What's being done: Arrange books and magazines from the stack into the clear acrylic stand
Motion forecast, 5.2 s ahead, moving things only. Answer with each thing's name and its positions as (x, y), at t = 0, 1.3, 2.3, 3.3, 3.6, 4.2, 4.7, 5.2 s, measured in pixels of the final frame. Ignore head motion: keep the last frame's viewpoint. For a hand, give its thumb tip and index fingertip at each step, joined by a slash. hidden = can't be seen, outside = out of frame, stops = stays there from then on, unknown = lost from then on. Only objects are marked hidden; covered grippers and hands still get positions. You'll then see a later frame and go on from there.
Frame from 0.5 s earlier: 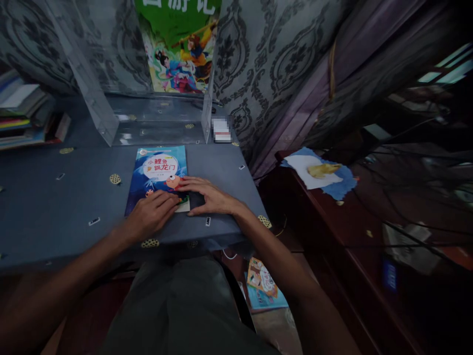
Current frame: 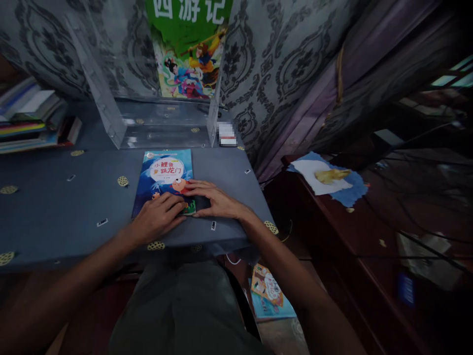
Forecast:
left hand: (186, 214)/(186, 206) (182, 212)/(188, 207) (168, 168)/(172, 162) (162, 164)/(164, 157) (158, 163)/(160, 156) (166, 167)/(162, 157) (167, 169)/(161, 157) (156, 163)/(159, 155)
right hand: (191, 216)/(180, 195) (190, 213)/(180, 193) (191, 212)/(183, 196) (179, 170)/(182, 155) (179, 169)/(183, 156) (182, 180)/(181, 157) (182, 185)/(181, 159) (182, 184)/(180, 159)

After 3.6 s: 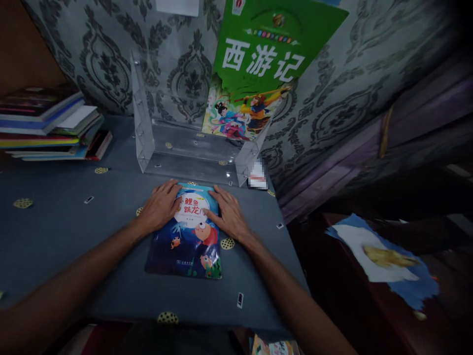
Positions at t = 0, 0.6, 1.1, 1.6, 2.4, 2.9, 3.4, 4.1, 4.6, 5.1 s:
left hand: (181, 197)/(183, 188) (188, 204)/(185, 190) (188, 205)/(183, 188) (179, 196)/(182, 186) (181, 198)/(182, 187) (181, 199)/(181, 187) (181, 199)/(181, 187) (181, 199)/(184, 191) (180, 202)/(194, 197) (206, 191)/(217, 190)
right hand: (202, 210)/(207, 192) (203, 223)/(206, 193) (203, 229)/(205, 195) (203, 228)/(204, 196) (203, 223)/(205, 200) (213, 209)/(206, 202) (210, 207)/(209, 194) (213, 206)/(210, 197) (223, 202)/(210, 195) (226, 206)/(211, 200)

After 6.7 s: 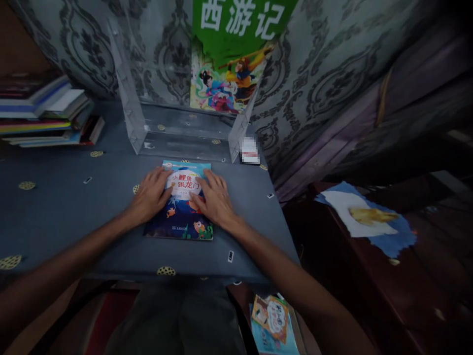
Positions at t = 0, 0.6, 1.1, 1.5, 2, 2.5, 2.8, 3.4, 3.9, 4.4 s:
left hand: (172, 187)/(176, 174) (165, 180)/(166, 167) (170, 187)/(170, 174) (171, 187)/(171, 175) (171, 187)/(172, 175) (171, 187)/(172, 175) (171, 187)/(172, 175) (171, 187)/(173, 176) (172, 187)/(172, 176) (165, 175)/(163, 166)
right hand: (190, 194)/(192, 180) (180, 205)/(185, 186) (185, 185)/(190, 170) (186, 183)/(192, 168) (186, 229)/(189, 202) (181, 210)/(181, 196) (180, 184)/(182, 170) (190, 182)/(192, 170) (189, 184)/(197, 166) (188, 184)/(199, 160)

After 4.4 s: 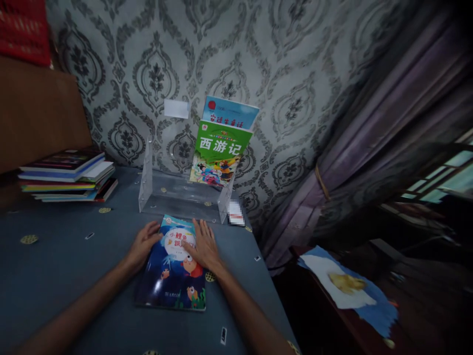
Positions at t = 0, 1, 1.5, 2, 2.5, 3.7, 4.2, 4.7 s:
blue picture book with red carp cover: (174, 260) (181, 224) (182, 222) (182, 221) (182, 220) (182, 221) stops
left hand: (164, 232)/(161, 223) (175, 224)/(178, 215) (175, 230)/(178, 219) (174, 230)/(177, 217) (175, 229)/(176, 220) (162, 228)/(166, 227) (168, 233)/(170, 231) (169, 236)/(173, 231)
right hand: (182, 242)/(193, 220) (191, 231)/(187, 230) (190, 241)/(185, 233) (188, 244)/(189, 247) (188, 243)/(190, 250) (198, 236)/(194, 230) (206, 226)/(201, 224) (197, 252)/(191, 248)

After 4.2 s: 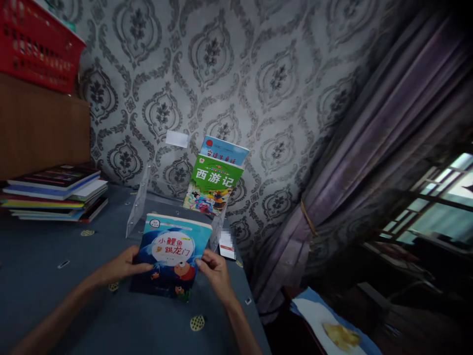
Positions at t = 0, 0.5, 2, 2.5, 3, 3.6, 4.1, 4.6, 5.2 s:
blue picture book with red carp cover: (171, 254) (171, 255) (218, 174) (215, 176) (212, 171) (210, 175) (212, 182) stops
right hand: (195, 260)/(190, 256) (183, 290)/(177, 284) (223, 195)/(221, 188) (224, 197)/(221, 195) (222, 197)/(222, 193) (226, 198)/(224, 193) (226, 197)/(224, 195) (230, 196)/(232, 190) (227, 200)/(227, 191)

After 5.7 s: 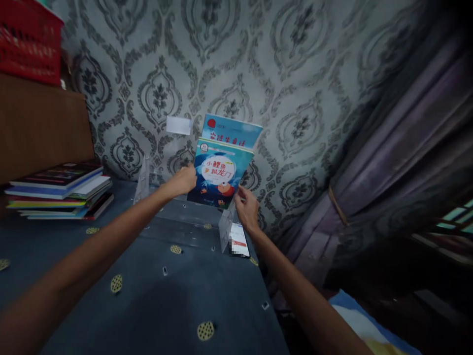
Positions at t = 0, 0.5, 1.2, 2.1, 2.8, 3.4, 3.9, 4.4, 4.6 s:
left hand: (195, 176)/(193, 171) (196, 174)/(193, 164) (193, 175)/(194, 163) (196, 175)/(195, 160) (197, 178)/(198, 161) (199, 180)/(199, 162) (162, 232)/(174, 215) (148, 257)/(162, 249) (161, 207)/(169, 206)
right hand: (236, 193)/(234, 184) (238, 180)/(240, 167) (238, 180)/(239, 171) (242, 170)/(240, 161) (246, 159)/(244, 157) (249, 141)/(249, 144) (234, 190)/(236, 185) (164, 270)/(158, 267) (206, 231)/(204, 225)

